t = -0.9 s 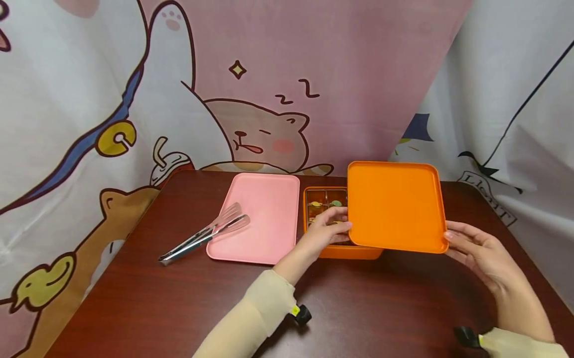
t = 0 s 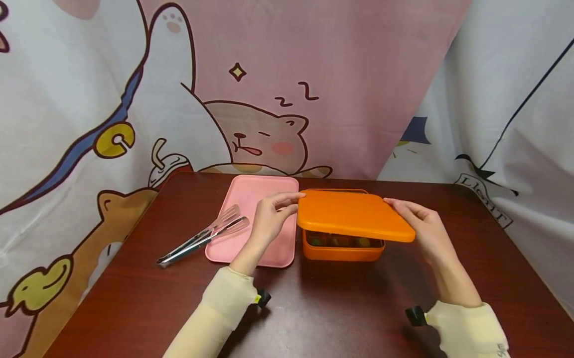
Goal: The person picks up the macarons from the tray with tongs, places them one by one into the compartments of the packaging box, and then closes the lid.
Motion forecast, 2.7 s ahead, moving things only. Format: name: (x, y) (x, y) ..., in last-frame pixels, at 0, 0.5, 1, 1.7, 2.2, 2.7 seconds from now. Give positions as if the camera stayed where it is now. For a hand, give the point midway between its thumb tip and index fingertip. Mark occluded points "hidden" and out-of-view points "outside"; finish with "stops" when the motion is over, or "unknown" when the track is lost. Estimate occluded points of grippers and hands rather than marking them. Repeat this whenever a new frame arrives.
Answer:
left hand: (308, 200) (312, 201) (315, 207) stops
right hand: (397, 201) (384, 199) (381, 202) (378, 206) stops

